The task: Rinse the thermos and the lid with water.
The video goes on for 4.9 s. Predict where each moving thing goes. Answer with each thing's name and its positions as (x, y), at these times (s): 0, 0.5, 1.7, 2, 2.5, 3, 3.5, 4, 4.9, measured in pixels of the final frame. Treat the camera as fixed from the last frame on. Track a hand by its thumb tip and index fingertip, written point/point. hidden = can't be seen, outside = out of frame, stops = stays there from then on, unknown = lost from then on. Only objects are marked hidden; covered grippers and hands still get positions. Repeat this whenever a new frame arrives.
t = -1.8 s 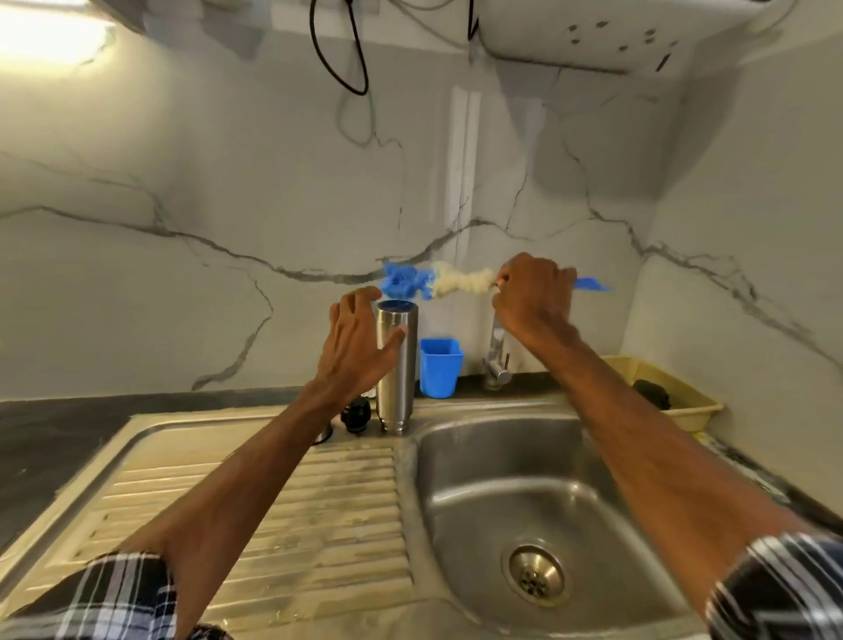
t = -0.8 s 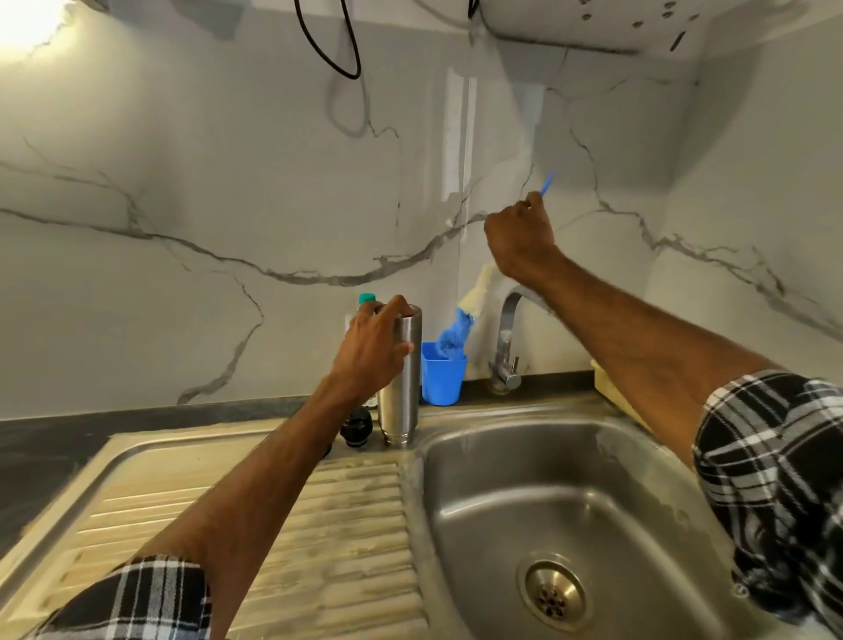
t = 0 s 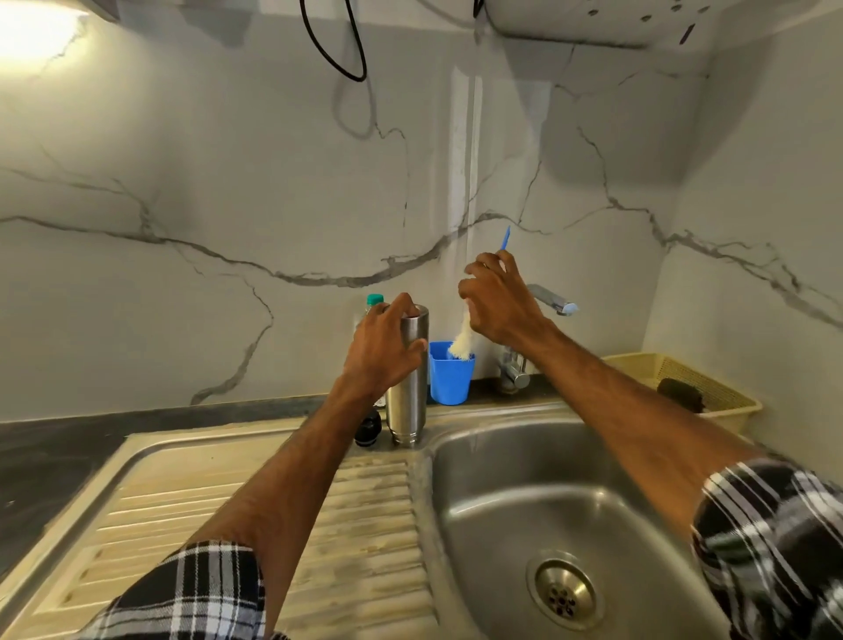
stainless steel thermos: (408, 376) (432, 386) (532, 449) (540, 451) (546, 451) (544, 454) (545, 454) (547, 453) (552, 458)
left hand: (428, 345)/(413, 316) (456, 364)/(427, 311) (505, 399)/(500, 385) (531, 356)/(522, 350) (519, 357)/(518, 359) (514, 361)/(516, 363) (519, 357)/(519, 361) (519, 358)/(519, 362) (511, 413)/(507, 398)
right hand: (475, 302)/(473, 299) (490, 468)/(490, 479) (517, 427)/(545, 404) (518, 431)/(544, 406) (522, 431)/(552, 406) (521, 433)/(547, 406) (521, 435)/(551, 405) (525, 434)/(555, 404) (526, 439)/(552, 417)

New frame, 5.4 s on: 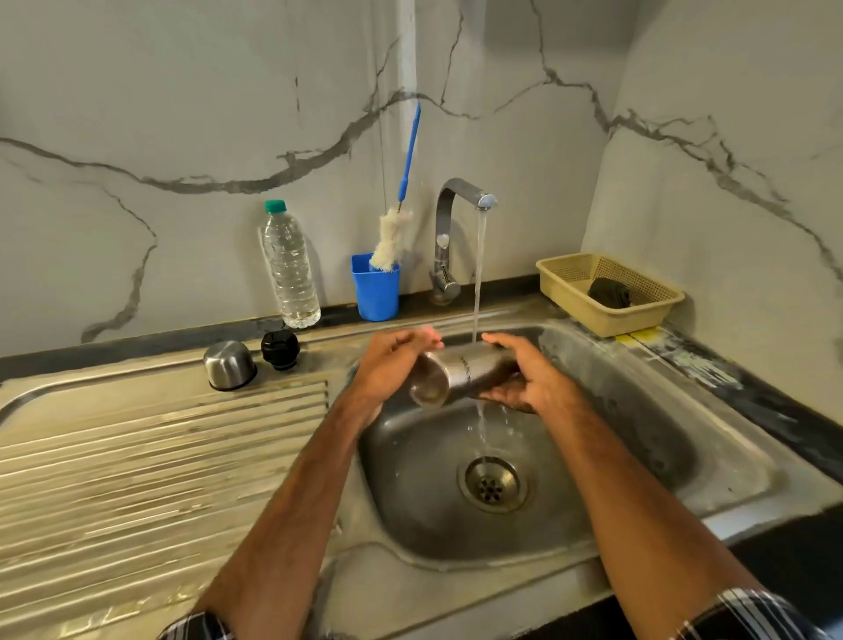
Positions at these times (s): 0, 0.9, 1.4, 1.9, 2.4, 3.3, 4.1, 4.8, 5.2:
stainless steel thermos: (466, 372) (464, 376) (467, 381) (473, 385) (469, 386) (471, 388) (465, 340) (469, 353) (464, 351)
left hand: (430, 333)/(439, 338) (427, 364)/(438, 356) (416, 375)/(426, 348) (420, 369)/(426, 348) (418, 370)/(427, 352) (423, 372)/(432, 355) (378, 315)/(419, 332) (416, 349)/(420, 361) (417, 381)/(425, 355)
right hand: (479, 341)/(489, 357) (442, 350)/(493, 289) (440, 357)/(483, 289) (446, 355)/(488, 288) (440, 360)/(475, 289) (443, 360)/(479, 289) (476, 341)/(462, 359) (484, 312)/(516, 312) (444, 335)/(496, 275)

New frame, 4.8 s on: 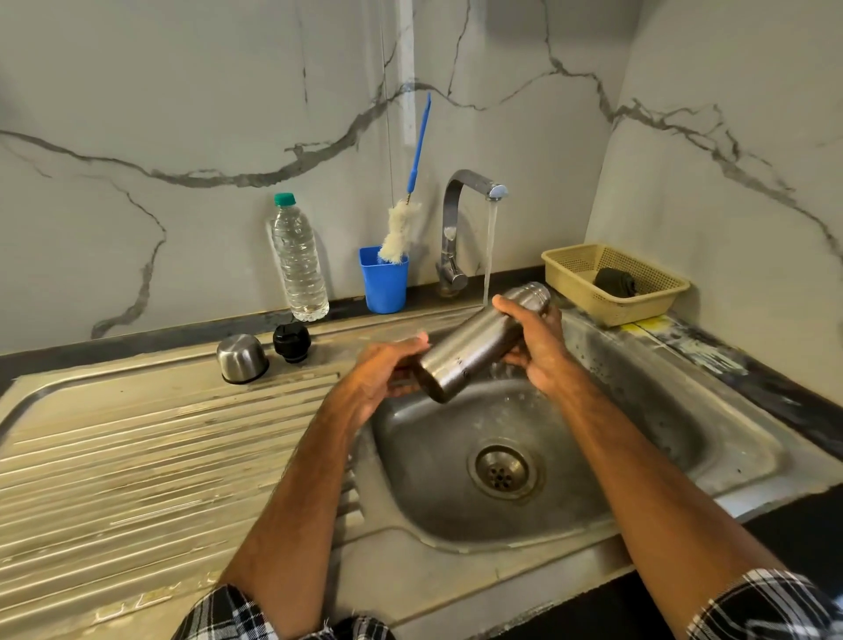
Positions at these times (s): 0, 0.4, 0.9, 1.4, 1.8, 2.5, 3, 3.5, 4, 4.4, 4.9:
stainless steel thermos: (479, 343) (476, 341) (478, 346) (481, 345) (480, 367) (468, 349) (484, 323) (426, 306) (480, 351) stops
left hand: (428, 340)/(431, 352) (429, 371)/(436, 346) (433, 364)/(443, 347) (440, 362)/(449, 349) (441, 364)/(450, 352) (404, 313)/(419, 319) (486, 348)/(452, 301) (442, 293)/(403, 272) (477, 313)/(472, 317) (472, 317)/(490, 326) (467, 317)/(485, 326)
right hand: (495, 303)/(525, 302) (456, 326)/(506, 266) (452, 337)/(494, 272) (455, 337)/(499, 273) (453, 344)/(493, 278) (490, 326)/(498, 347) (500, 327)/(477, 349) (460, 325)/(443, 385) (482, 306)/(483, 302) (474, 314)/(490, 279) (480, 300)/(497, 280)

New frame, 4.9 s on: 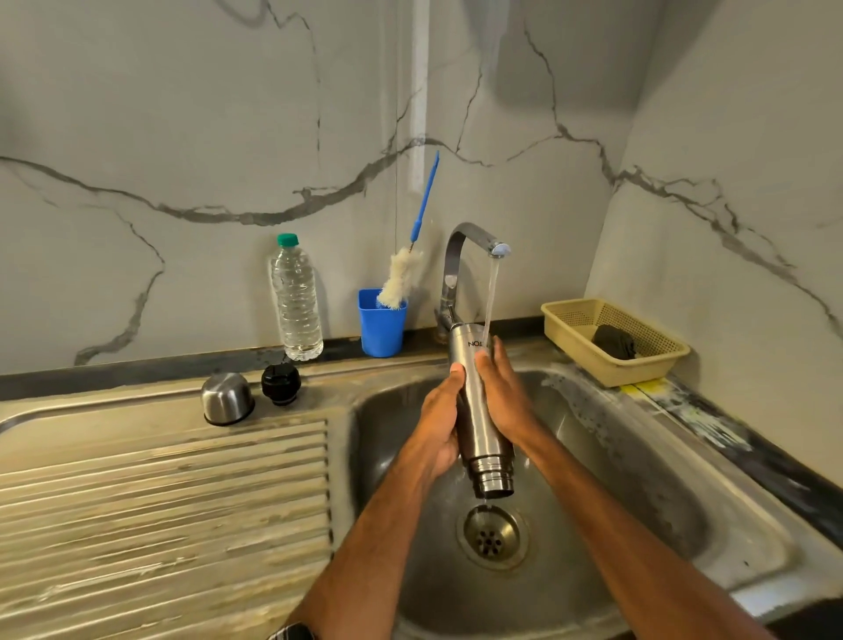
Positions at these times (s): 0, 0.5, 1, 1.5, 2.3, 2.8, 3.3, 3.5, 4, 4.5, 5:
left hand: (463, 370)/(481, 380) (469, 370)/(489, 376) (471, 366)/(486, 381) (479, 373)/(494, 380) (468, 368)/(486, 377) (455, 371)/(468, 378) (481, 385)/(473, 367) (482, 386)/(457, 359) (479, 381)/(456, 358) (479, 378)/(459, 353) (465, 379)/(469, 373)
right hand: (478, 354)/(495, 333) (465, 362)/(475, 323) (472, 392)/(492, 351) (478, 344)/(492, 314) (464, 365)/(470, 328) (458, 406)/(490, 349) (471, 389)/(487, 345) (463, 341)/(465, 313) (483, 389)/(501, 347) (473, 324)/(480, 299) (463, 412)/(502, 344)

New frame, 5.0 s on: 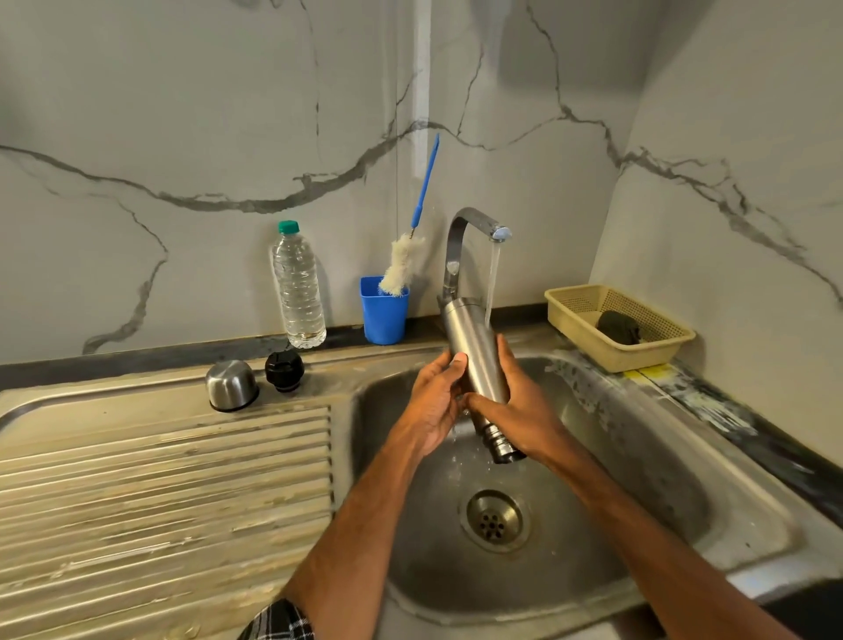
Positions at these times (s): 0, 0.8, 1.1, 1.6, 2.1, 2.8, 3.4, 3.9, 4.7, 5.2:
stainless steel thermos: (482, 379) (488, 382) (471, 378) (484, 378) (484, 375) (493, 393) (479, 384) (491, 383) (482, 392) (495, 398)
left hand: (466, 364)/(470, 359) (479, 367)/(459, 340) (469, 363)/(446, 342) (473, 361)/(455, 340) (470, 362)/(458, 344) (479, 372)/(471, 352) (470, 363)/(455, 342) (476, 361)/(461, 339) (479, 374)/(472, 363) (486, 379)/(475, 354)
right hand: (464, 397)/(504, 330) (475, 307)/(484, 285) (470, 380)/(492, 337) (472, 301)/(473, 291) (459, 399)/(503, 331) (458, 338)/(469, 302) (466, 398)/(496, 344) (474, 302)/(485, 288) (455, 423)/(490, 337) (477, 311)/(478, 289)

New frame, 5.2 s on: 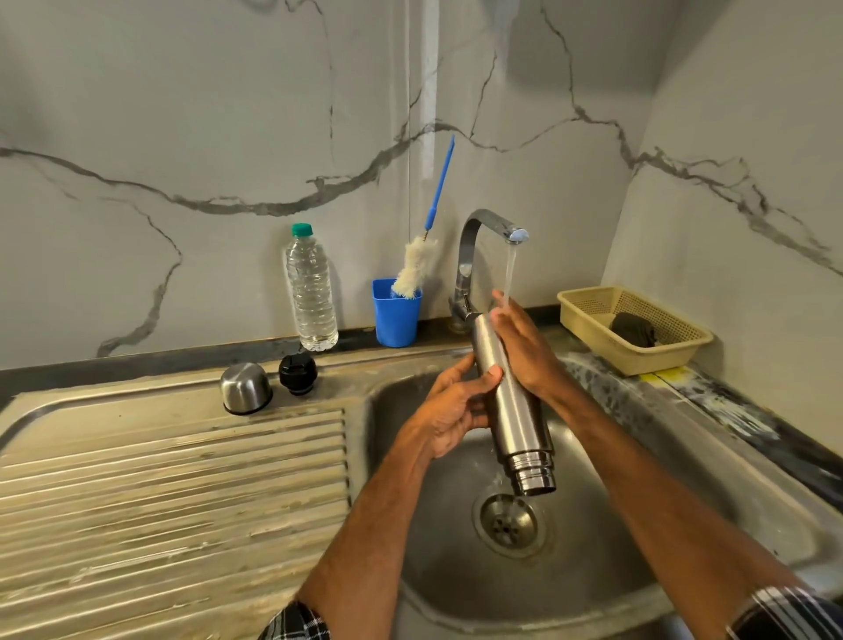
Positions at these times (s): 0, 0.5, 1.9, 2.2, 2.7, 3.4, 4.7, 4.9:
stainless steel thermos: (511, 401) (504, 397) (483, 389) (485, 387) (494, 395) (517, 354) (539, 420) (533, 426)
left hand: (503, 382)/(489, 357) (493, 375)/(478, 347) (506, 406)/(468, 377) (507, 400)/(470, 374) (517, 406)/(482, 386) (451, 356)/(444, 372) (507, 346)/(499, 361) (500, 354)/(493, 364)
right hand: (492, 313)/(493, 292) (484, 374)/(496, 326) (489, 334)/(492, 311) (486, 331)/(490, 305) (482, 339)/(492, 313) (557, 316)/(573, 326) (517, 400)/(528, 402) (510, 412)/(529, 410)

